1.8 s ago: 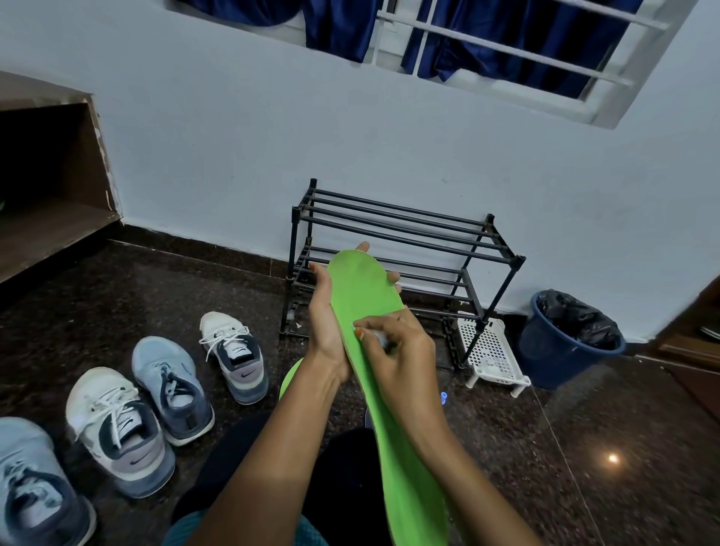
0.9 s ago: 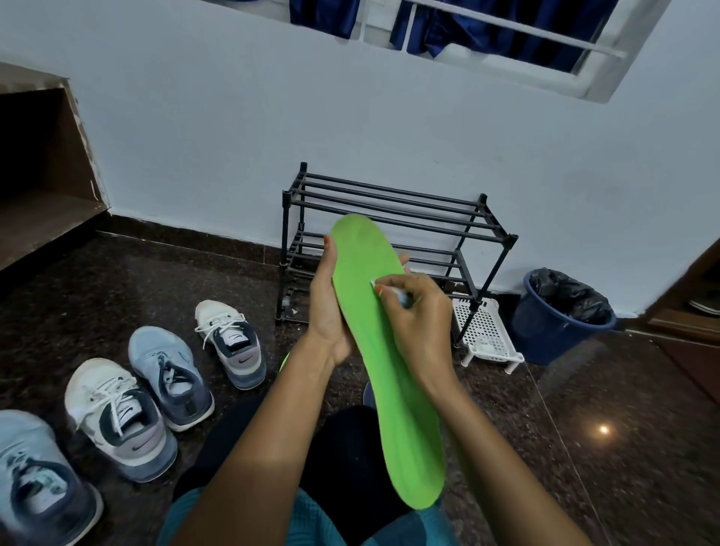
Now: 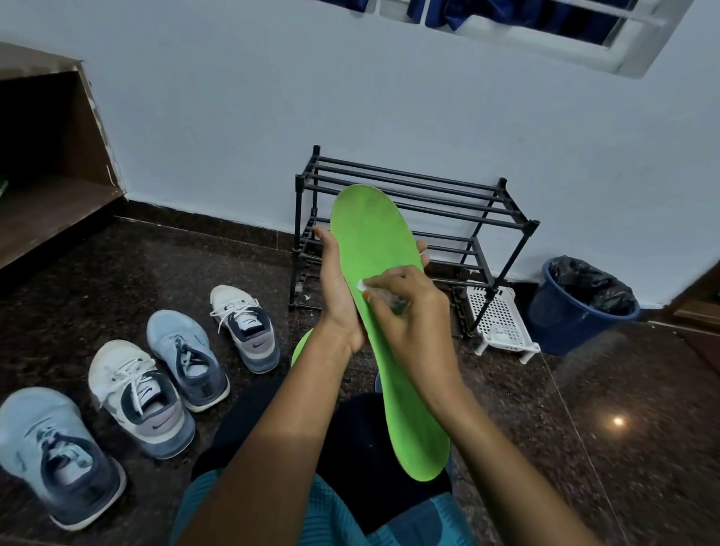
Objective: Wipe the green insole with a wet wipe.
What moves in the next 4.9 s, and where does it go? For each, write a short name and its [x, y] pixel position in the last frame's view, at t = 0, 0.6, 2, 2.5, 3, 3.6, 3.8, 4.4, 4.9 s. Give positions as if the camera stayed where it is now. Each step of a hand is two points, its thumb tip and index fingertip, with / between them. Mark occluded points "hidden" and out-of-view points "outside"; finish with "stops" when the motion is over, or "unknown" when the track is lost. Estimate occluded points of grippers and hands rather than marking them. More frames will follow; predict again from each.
green insole: [376, 326] [378, 330] [369, 331] [368, 329] [372, 328] [380, 325] [383, 325] [391, 326] [389, 326]
small white wet wipe: [364, 287] [362, 292] [362, 307] [359, 302] [360, 297] [376, 287] [379, 285] [392, 267] [387, 267]
right hand: [368, 290]/[363, 280] [369, 291]/[362, 287] [365, 308]/[354, 301] [363, 304]/[354, 298] [368, 302]/[359, 296] [386, 289]/[377, 280] [389, 285]/[381, 278] [399, 268]/[391, 260] [395, 271]/[387, 263]

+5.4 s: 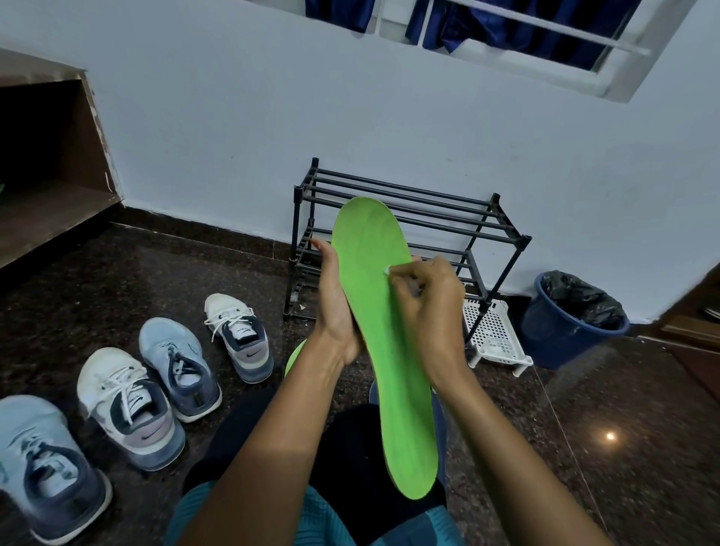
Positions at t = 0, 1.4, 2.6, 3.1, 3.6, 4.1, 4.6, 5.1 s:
green insole: [385, 340] [374, 336] [369, 337] [367, 337] [362, 333] [363, 335] [375, 336] [380, 337]
small white wet wipe: [388, 272] [374, 309] [368, 305] [364, 314] [367, 320] [366, 314] [380, 303] [391, 297]
left hand: [320, 238]/[398, 251] [313, 236]/[395, 244] [309, 235]/[395, 241] [307, 235]/[395, 241] [303, 235]/[391, 241] [303, 237]/[391, 241] [306, 237]/[389, 244] [310, 238]/[392, 247]
right hand: [396, 273]/[389, 268] [382, 310]/[374, 304] [375, 307]/[367, 300] [373, 316]/[362, 310] [373, 322]/[360, 316] [375, 316]/[364, 311] [388, 307]/[378, 301] [396, 300]/[388, 294]

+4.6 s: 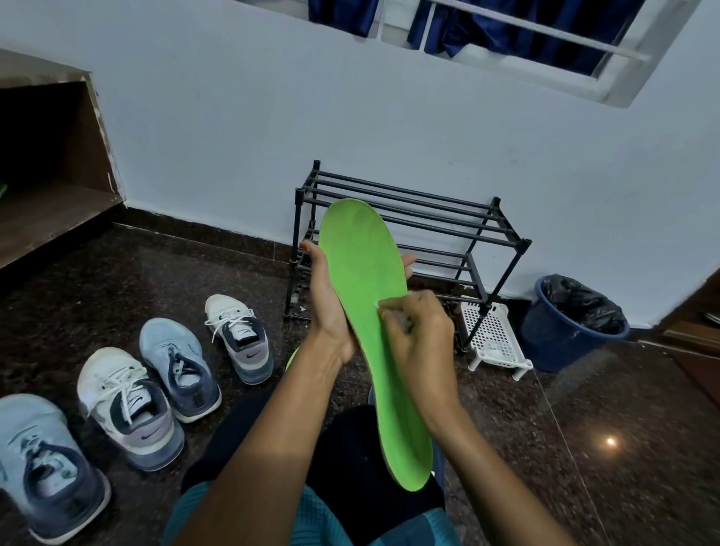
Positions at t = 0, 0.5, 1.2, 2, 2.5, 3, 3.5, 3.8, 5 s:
green insole: [375, 338] [379, 339] [368, 338] [379, 341] [373, 342] [362, 344] [362, 343] [361, 343] [356, 345]
small white wet wipe: [380, 305] [390, 299] [372, 322] [385, 303] [376, 305] [359, 315] [359, 320] [358, 318] [350, 333]
right hand: [387, 309]/[378, 303] [396, 302]/[388, 296] [381, 324]/[370, 318] [391, 306]/[384, 298] [383, 308]/[375, 303] [366, 318]/[356, 310] [365, 321]/[357, 315] [363, 324]/[355, 318] [356, 338]/[347, 332]

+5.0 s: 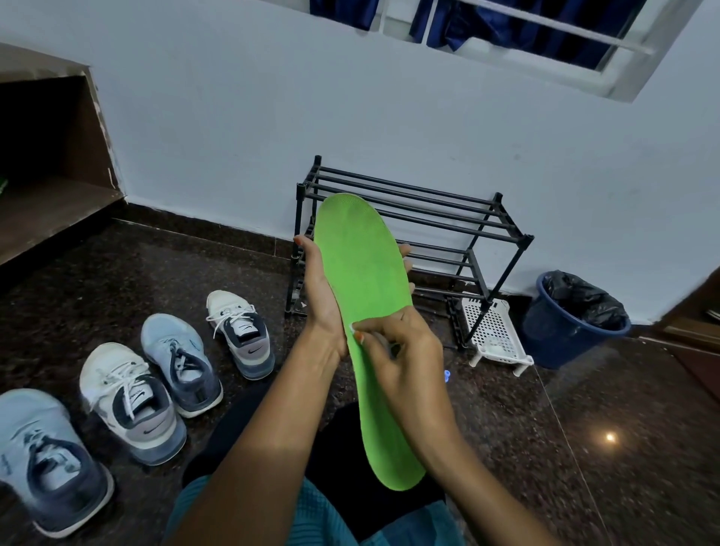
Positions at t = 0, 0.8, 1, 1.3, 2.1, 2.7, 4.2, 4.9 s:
green insole: [358, 340] [369, 335] [358, 341] [362, 338] [373, 331] [370, 299] [368, 292] [376, 301]
small white wet wipe: [352, 328] [363, 299] [353, 322] [361, 321] [378, 309] [385, 283] [364, 306] [388, 281]
left hand: [305, 232]/[395, 242] [314, 234]/[399, 246] [310, 232]/[397, 245] [310, 233]/[399, 244] [316, 230]/[392, 244] [335, 234]/[415, 260] [321, 238]/[406, 260] [328, 240]/[402, 260]
right hand: [358, 333]/[349, 327] [371, 304]/[363, 297] [357, 329]/[349, 323] [365, 326]/[356, 319] [381, 311]/[376, 305] [381, 298]/[382, 277] [372, 313]/[365, 303] [396, 288]/[391, 279]

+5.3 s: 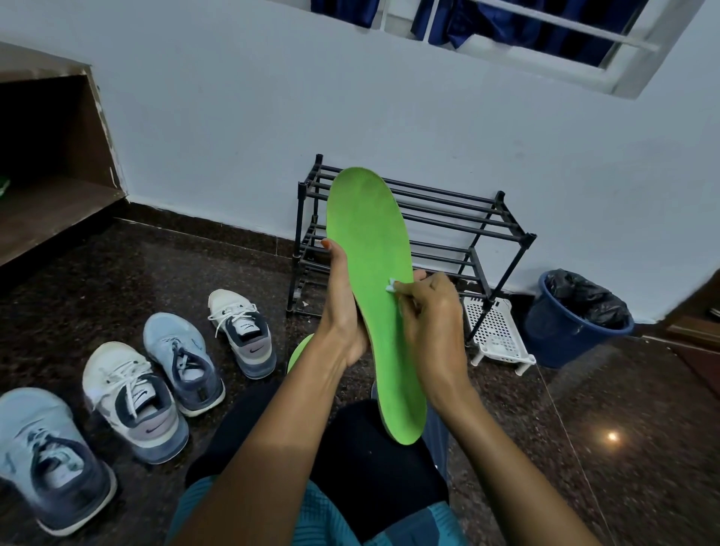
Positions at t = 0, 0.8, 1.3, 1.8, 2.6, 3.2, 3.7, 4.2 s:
green insole: [377, 301] [367, 303] [356, 298] [368, 299] [363, 290] [368, 300] [363, 290] [369, 290]
small white wet wipe: [393, 287] [376, 293] [368, 299] [383, 287] [367, 300] [379, 289] [369, 297] [360, 308]
left hand: [328, 239]/[404, 258] [315, 241]/[402, 258] stops
right hand: [400, 291]/[393, 282] [386, 300]/[376, 285] [377, 305]/[367, 289] [390, 295]/[384, 284] [378, 305]/[368, 289] [388, 296]/[377, 281] [380, 303]/[369, 289] [370, 315]/[359, 300]

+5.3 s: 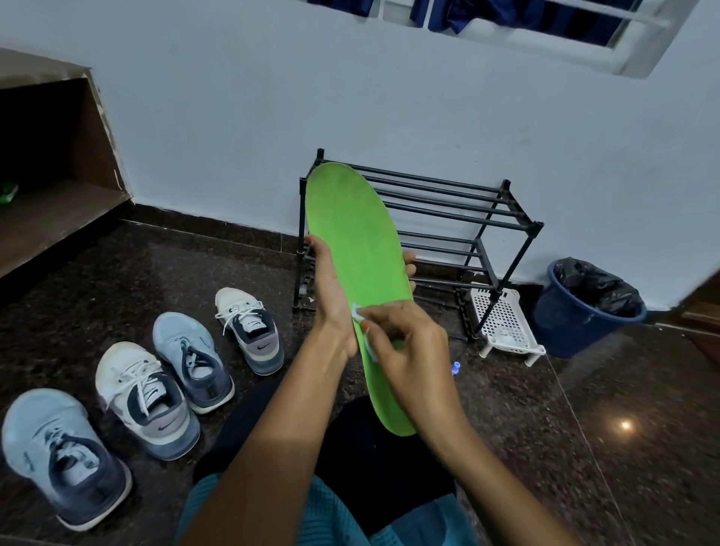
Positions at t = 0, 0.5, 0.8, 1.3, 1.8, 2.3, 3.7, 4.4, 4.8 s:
green insole: [371, 288] [368, 290] [367, 289] [380, 278] [369, 274] [372, 276] [361, 269] [366, 273] [360, 273]
small white wet wipe: [358, 314] [366, 311] [365, 328] [393, 281] [386, 281] [385, 300] [366, 306] [379, 294] [359, 311]
left hand: [316, 232]/[408, 253] [311, 234]/[406, 251] [306, 233]/[400, 247] [412, 239]/[434, 259] [327, 230]/[412, 247] [323, 234]/[410, 254] [311, 233]/[395, 242] [320, 232]/[402, 248] [311, 229]/[398, 241]
right hand: [368, 324]/[356, 310] [377, 320]/[364, 305] [372, 336]/[360, 320] [400, 285]/[395, 271] [396, 294]/[385, 274] [390, 305]/[385, 297] [374, 314]/[364, 301] [390, 296]/[379, 287] [368, 320]/[356, 306]

